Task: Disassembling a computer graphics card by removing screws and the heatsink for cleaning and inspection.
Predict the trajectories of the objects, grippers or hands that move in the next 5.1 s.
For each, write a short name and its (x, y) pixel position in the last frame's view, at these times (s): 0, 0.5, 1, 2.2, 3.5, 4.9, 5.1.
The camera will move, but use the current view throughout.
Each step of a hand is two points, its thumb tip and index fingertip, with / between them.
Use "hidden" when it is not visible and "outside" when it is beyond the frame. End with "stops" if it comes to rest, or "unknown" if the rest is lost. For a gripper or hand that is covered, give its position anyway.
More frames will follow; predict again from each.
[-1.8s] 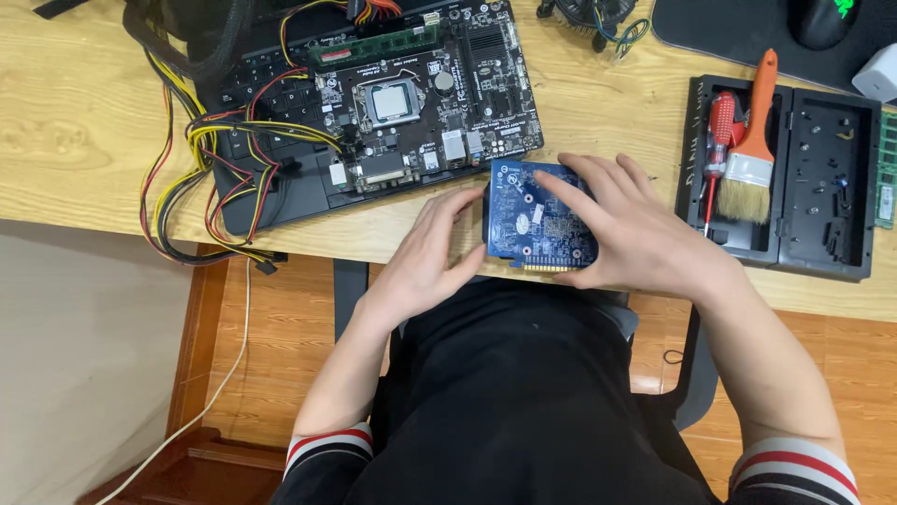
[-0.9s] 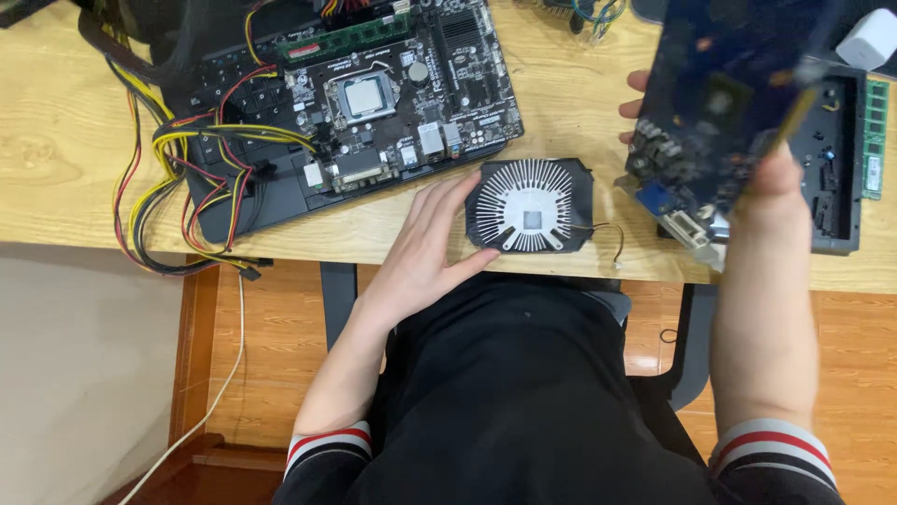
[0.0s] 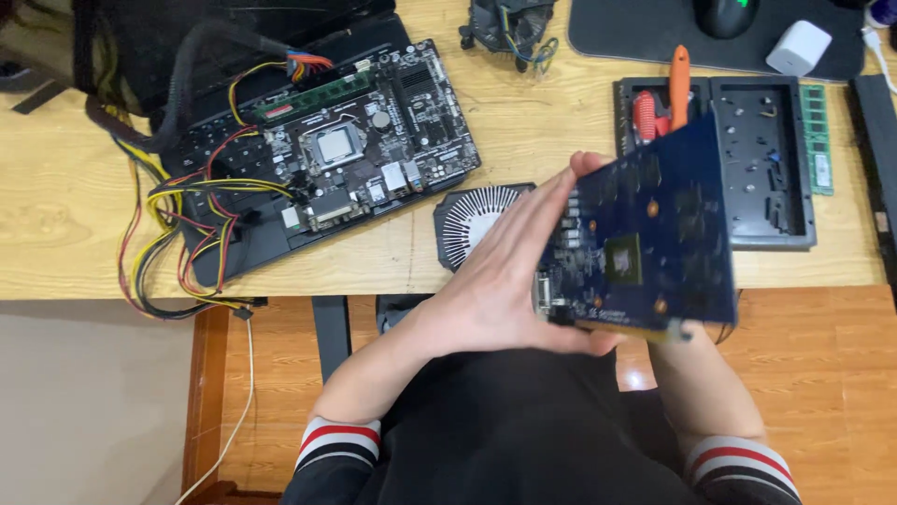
blue graphics card circuit board: (639, 238) (406, 248) (499, 277) (531, 247) stops
silver finned heatsink with black shroud: (479, 224) (496, 232) (578, 127) (528, 131) (551, 133) stops
red-handled screwdriver: (645, 123) (645, 123) (645, 123) (645, 123) (645, 123) (736, 175) (708, 185)
orange-handled paintbrush: (680, 109) (680, 109) (680, 109) (680, 109) (688, 130) (686, 144) (686, 144)
left hand: (595, 354)/(562, 176) (418, 337)/(319, 200) (482, 348)/(469, 221) (511, 308)/(517, 200) (463, 217)/(471, 181) (535, 311)/(544, 224) (533, 306)/(536, 215)
right hand: (609, 333)/(621, 139) (506, 303)/(473, 178) (576, 196)/(576, 69) (527, 185)/(532, 83) (662, 165)/(666, 156) (743, 164)/(749, 143) (709, 172)/(692, 166)

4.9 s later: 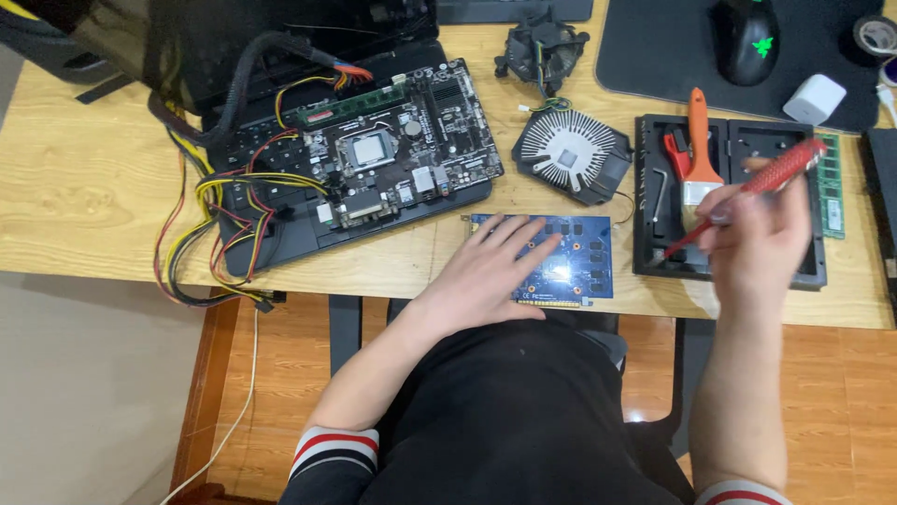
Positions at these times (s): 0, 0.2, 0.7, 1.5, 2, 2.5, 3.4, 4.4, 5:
red-handled screwdriver: (743, 196) (716, 204) (626, 194) (597, 241) (594, 240) (592, 243) (595, 242) (597, 262) (598, 262)
left hand: (544, 322)/(557, 237) (542, 316)/(550, 228) (542, 285)/(536, 219) (513, 261)/(520, 222) (515, 260)/(524, 231) (514, 255)/(514, 223) (487, 256)/(492, 221) (476, 252)/(482, 227) (477, 253)/(483, 228)
right hand: (754, 192)/(760, 173) (719, 198)/(704, 192) (619, 194)/(628, 177) (578, 237)/(590, 228) (575, 236)/(576, 227) (567, 245)/(570, 232) (567, 242)/(569, 233) (579, 255)/(582, 254) (578, 254)/(580, 253)

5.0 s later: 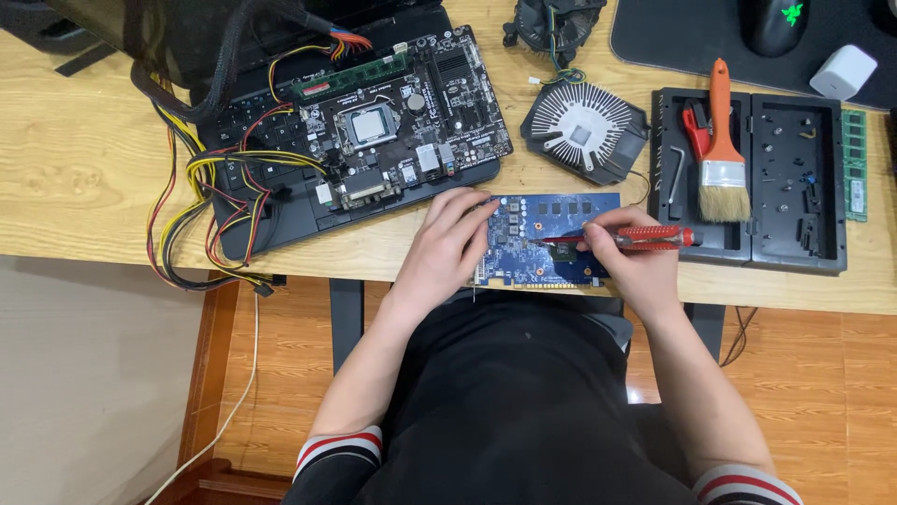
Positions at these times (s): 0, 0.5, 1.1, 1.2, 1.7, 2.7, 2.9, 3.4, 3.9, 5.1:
red-handled screwdriver: (614, 238) (615, 237) (611, 235) (611, 235) (612, 235) (603, 274) (624, 277) (653, 275) (646, 284) (627, 293)
left hand: (486, 229)/(493, 203) (485, 229)/(492, 203) (486, 230)/(493, 204) (486, 230)/(493, 204) (486, 229)/(493, 204) (553, 290)/(555, 261) (550, 293)/(555, 267) (533, 280)/(538, 271) (524, 272)/(530, 267) (575, 322)/(579, 302)
right hand: (592, 230)/(594, 229) (592, 229)/(595, 228) (589, 230)/(591, 227) (589, 229)/(591, 227) (591, 230)/(593, 228) (581, 274)/(582, 260) (597, 277)/(596, 267) (635, 272)/(629, 265) (618, 291)/(626, 269) (598, 296)/(600, 290)

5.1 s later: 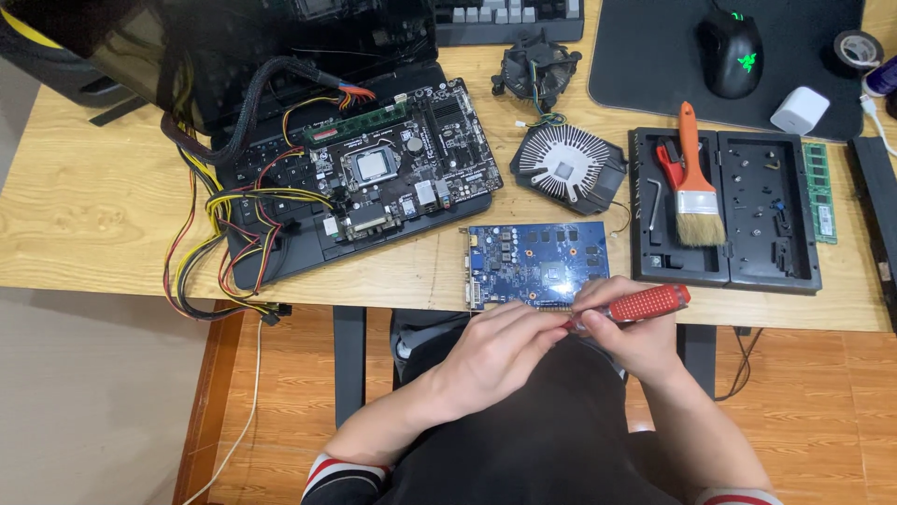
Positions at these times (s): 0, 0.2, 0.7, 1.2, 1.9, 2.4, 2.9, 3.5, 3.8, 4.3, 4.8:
red-handled screwdriver: (610, 311) (607, 307) (753, 288) (598, 300) (605, 296) (598, 305) (600, 314) (639, 306) (641, 302) (635, 312) (658, 310)
left hand: (559, 337)/(562, 317) (560, 333)/(559, 318) (524, 312)/(521, 301) (518, 309)/(507, 299) (521, 307)/(507, 300) (527, 314)/(515, 308) (533, 332)/(519, 329) (536, 313)/(542, 299) (517, 297)/(524, 288) (531, 312)/(537, 307) (522, 308)/(526, 307)
right hand: (583, 315)/(584, 309) (586, 308)/(586, 304) (732, 279)/(725, 275) (592, 300)/(578, 285) (616, 303)/(591, 294) (599, 310)/(582, 298) (590, 329)/(572, 310) (626, 308)/(608, 292) (622, 305)/(622, 284) (613, 316)/(617, 297) (651, 313)/(652, 296)

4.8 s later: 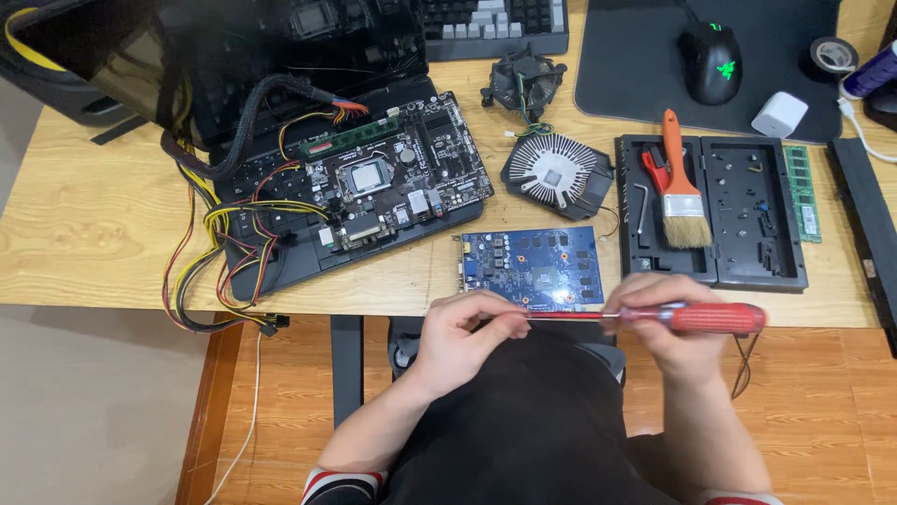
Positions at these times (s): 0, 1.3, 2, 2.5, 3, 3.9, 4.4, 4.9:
red-handled screwdriver: (645, 316) (602, 257) (594, 268) (612, 272) (594, 288) (590, 287) (584, 287) (583, 287)
left hand: (513, 318)/(517, 316) (481, 285)/(485, 267) (472, 286)/(489, 268) (468, 284)/(487, 265) (469, 283)/(487, 265) (469, 285)/(488, 267) stops
right hand: (638, 318)/(638, 302) (550, 258)/(557, 254) (573, 265)/(568, 258) (582, 271)/(580, 268) (566, 284)/(568, 279) (563, 286)/(567, 280) (556, 288)/(556, 278) (553, 289)/(555, 277)

